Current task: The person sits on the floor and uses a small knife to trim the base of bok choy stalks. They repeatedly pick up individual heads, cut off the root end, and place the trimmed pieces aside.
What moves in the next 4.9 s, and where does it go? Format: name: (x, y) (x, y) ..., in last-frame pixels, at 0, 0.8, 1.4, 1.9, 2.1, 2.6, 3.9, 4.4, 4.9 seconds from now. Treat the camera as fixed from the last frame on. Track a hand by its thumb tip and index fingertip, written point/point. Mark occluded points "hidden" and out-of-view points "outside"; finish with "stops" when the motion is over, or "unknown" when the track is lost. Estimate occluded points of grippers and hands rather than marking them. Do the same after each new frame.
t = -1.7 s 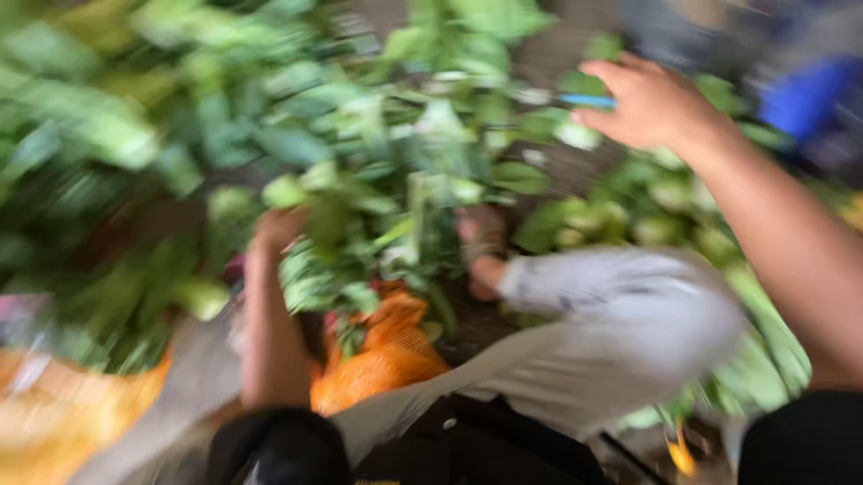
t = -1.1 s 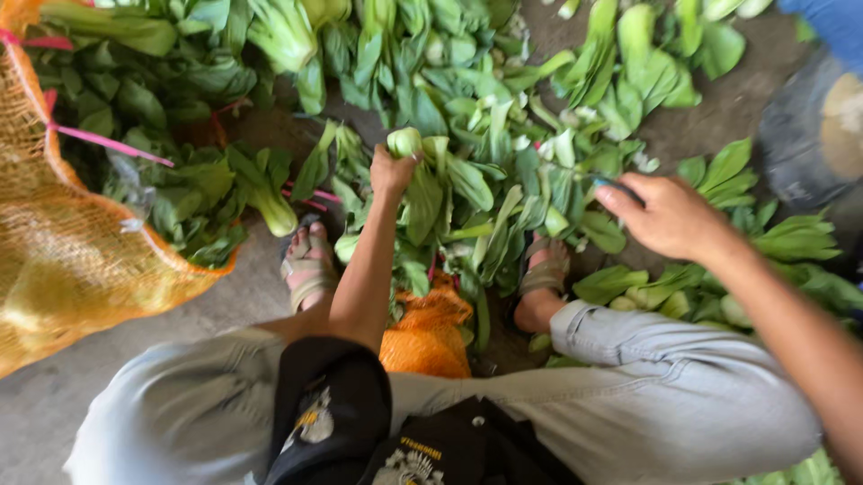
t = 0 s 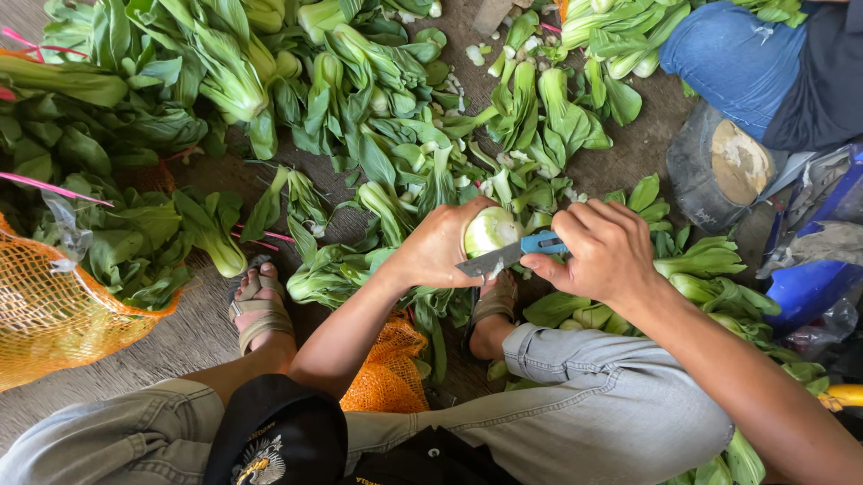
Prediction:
blue utility knife: (519, 251) (598, 187) (590, 205) (520, 230) (523, 226) (548, 200) (534, 234) (600, 213) (659, 383)
bok choy head: (491, 237) (506, 234) (526, 201) (494, 211) (497, 213) (509, 235) (520, 241) (542, 223) (664, 436)
left hand: (494, 276)/(501, 218) (517, 241)/(525, 200) (420, 159)/(346, 103) (508, 246)/(497, 188) (509, 248)/(499, 189) (518, 266)/(513, 211) (524, 263)/(512, 216) (453, 265)/(455, 205) (411, 227)/(393, 234)
right hand: (518, 258)/(567, 235) (578, 210)/(582, 220) (541, 232)/(584, 227) (526, 239)/(564, 220) (528, 236)/(564, 219) (559, 199)/(585, 200) (521, 265)/(520, 205) (570, 227)/(587, 178) unknown

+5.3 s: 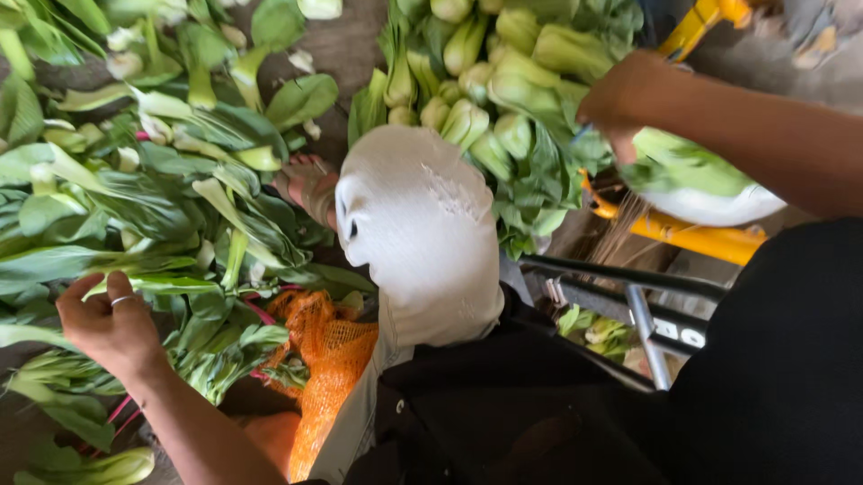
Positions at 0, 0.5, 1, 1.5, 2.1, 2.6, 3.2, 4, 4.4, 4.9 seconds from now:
blue utility knife: (583, 131) (522, 90) (95, 139) (142, 231) (73, 247) (52, 236) (61, 195) hidden outside (167, 22)
small bok choy head: (148, 286) (148, 286) (117, 282) (59, 273) (20, 257) (4, 265) (58, 251) hidden hidden hidden
left hand: (119, 279)/(101, 277) (166, 276)/(147, 280) (85, 273)/(114, 274) (87, 260)/(32, 284) (94, 241)/outside (95, 250)/outside (140, 251)/outside outside (98, 322)/(74, 330) outside
right hand: (635, 159)/(589, 124) (523, 117)/(517, 88) (144, 135)/(124, 110) (149, 232)/(184, 177) (99, 258)/(95, 172) (61, 248)/(78, 157) (116, 262)/outside unknown

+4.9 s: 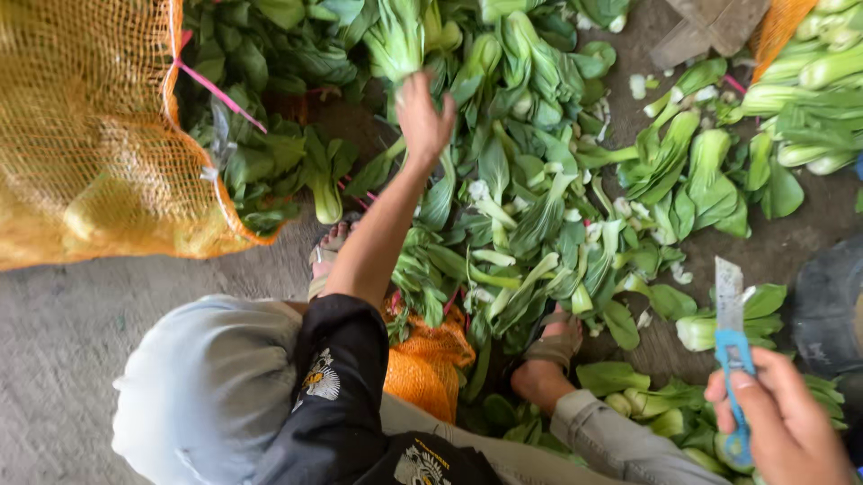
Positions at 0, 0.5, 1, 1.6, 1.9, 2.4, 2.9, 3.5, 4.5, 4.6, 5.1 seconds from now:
blue utility knife: (732, 348) (758, 304) (738, 323) (801, 383) (777, 377) (743, 346) (670, 345) (669, 353) (686, 346) (719, 329) (787, 341)
slender bok choy head: hidden hidden hidden (542, 238) (542, 238) (526, 208) (704, 335) (721, 368) (736, 399) (722, 389) (759, 418)
large bok choy head: (395, 38) (395, 38) outside (615, 265) stops
left hand: (449, 90)/(431, 67) outside (499, 28)/outside (583, 404)/(605, 385) (550, 249)/(558, 240) (530, 212)/(515, 188) (620, 319)/(654, 290) (644, 351)/(669, 312) (654, 371)/(665, 339) (650, 367)/(659, 328) (654, 385)/(692, 334)
right hand: (740, 382)/(725, 359) (756, 318)/(763, 308) (742, 341)/(749, 326) (798, 420)/(811, 408) (774, 416)/(778, 391) (743, 367)/(732, 362) (684, 363)/(723, 370) (678, 375)/(723, 384) (700, 363)/(738, 380) (729, 351)/(749, 372) (757, 364)/(710, 341)

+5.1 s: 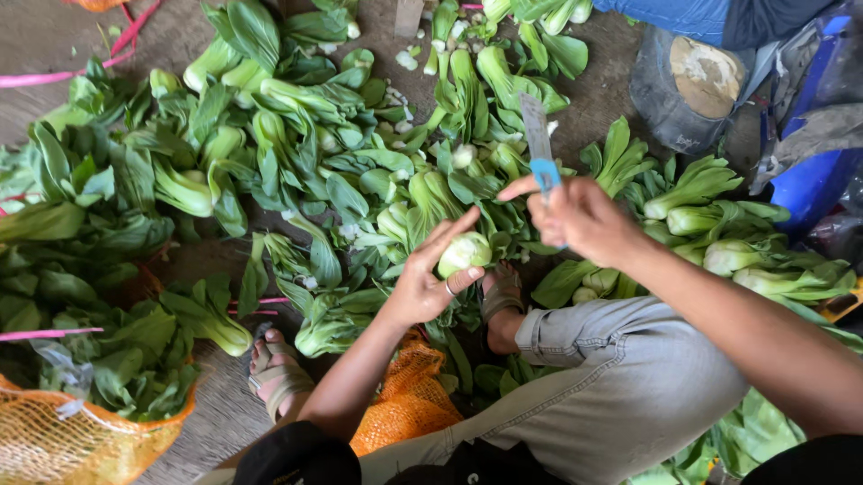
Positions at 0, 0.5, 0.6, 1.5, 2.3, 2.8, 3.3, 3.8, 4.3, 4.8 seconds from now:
blue utility knife: (542, 162) (510, 194) (511, 192) (576, 86) (570, 140) (520, 176) (472, 237) (462, 227) (450, 230) (450, 226)
slender bok choy head: (464, 255) (435, 215) (426, 209) (534, 150) hidden hidden hidden hidden hidden hidden
plump bok choy head: (394, 224) (394, 224) (394, 224) (394, 224) (396, 219) (404, 201) (443, 236) (449, 240) (414, 218) (415, 245)
left hand: (485, 274)/(473, 213) (440, 229)/(425, 205) (436, 224)/(413, 197) (315, 188)/(317, 187) (413, 215)/(379, 220) (435, 215)/(373, 189) (475, 274)/(432, 199) (466, 270)/(447, 212) (446, 239)/(390, 183) (459, 255)/(394, 208)
right hand: (535, 196)/(506, 205) (499, 256)/(503, 240) (498, 250)/(491, 219) (554, 172)/(573, 157) (582, 155)/(564, 171) (528, 208)/(540, 218) (476, 263)/(474, 221) (509, 227)/(506, 207) (481, 233)/(508, 225) (470, 235)/(508, 212)

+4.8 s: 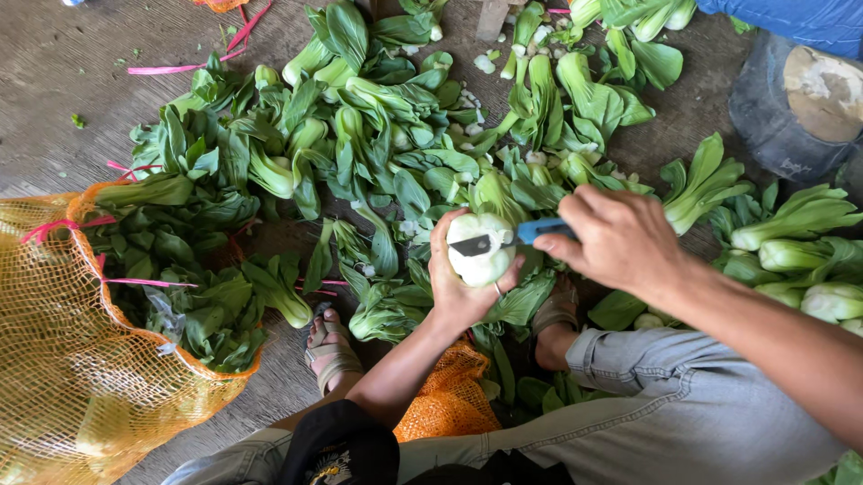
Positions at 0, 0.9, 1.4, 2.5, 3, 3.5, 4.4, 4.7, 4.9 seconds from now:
blue utility knife: (518, 233) (532, 251) (771, 184) (591, 223) (589, 182) (648, 170) (581, 259) (601, 246) (593, 250)
plump bok choy head: (479, 249) (516, 244) (722, 211) hidden hidden hidden hidden hidden hidden
large bok choy head: (496, 197) (496, 197) (496, 197) (496, 197) (482, 249) (452, 259) (461, 222) (486, 232) (498, 233)
left hand: (523, 264)/(461, 210) (540, 265)/(492, 205) (469, 262)/(453, 217) (483, 287)/(480, 270) (503, 172)/(489, 176) (516, 221)/(506, 178) (567, 246)/(490, 183) (571, 268)/(506, 188) (573, 265)/(509, 192)
right hand: (538, 245)/(582, 225) (525, 296)/(512, 204) (726, 248)/(772, 160) (633, 238)/(636, 218) (591, 192)/(586, 175) (636, 176)/(633, 179) (597, 266)/(625, 247) (614, 259)/(644, 240) (606, 262)/(644, 240)

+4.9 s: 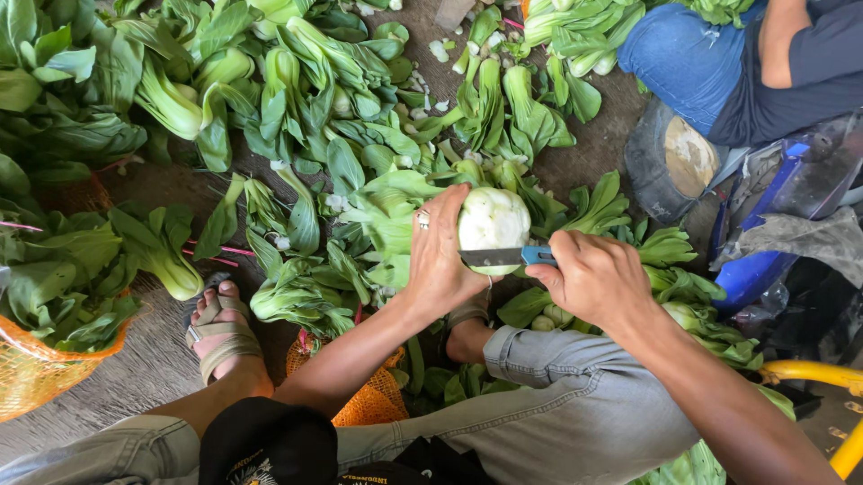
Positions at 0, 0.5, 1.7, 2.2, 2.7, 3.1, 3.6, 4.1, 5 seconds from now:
blue utility knife: (520, 256) (560, 205) (590, 193) (562, 219) (529, 265) (535, 217) (500, 238) (514, 253) (557, 193)
large bok choy head: (491, 229) (531, 284) (519, 263) (463, 188) (498, 219) (452, 207) (473, 220) (506, 241) (508, 247)
left hand: (499, 268)/(459, 187) (529, 320)/(507, 232) (514, 313)/(503, 212) (472, 221)/(407, 142) (496, 253)/(452, 161) (469, 231)/(414, 149) (481, 247)/(441, 168) (501, 273)/(477, 191) (488, 278)/(469, 192)
right hand: (530, 269)/(565, 254) (570, 218)/(592, 222) (592, 201)/(598, 221) (578, 229)/(607, 231) (515, 248)/(518, 204) (524, 234)/(536, 208) (506, 247)/(543, 233) (521, 264)/(561, 243) (552, 210)/(559, 211)

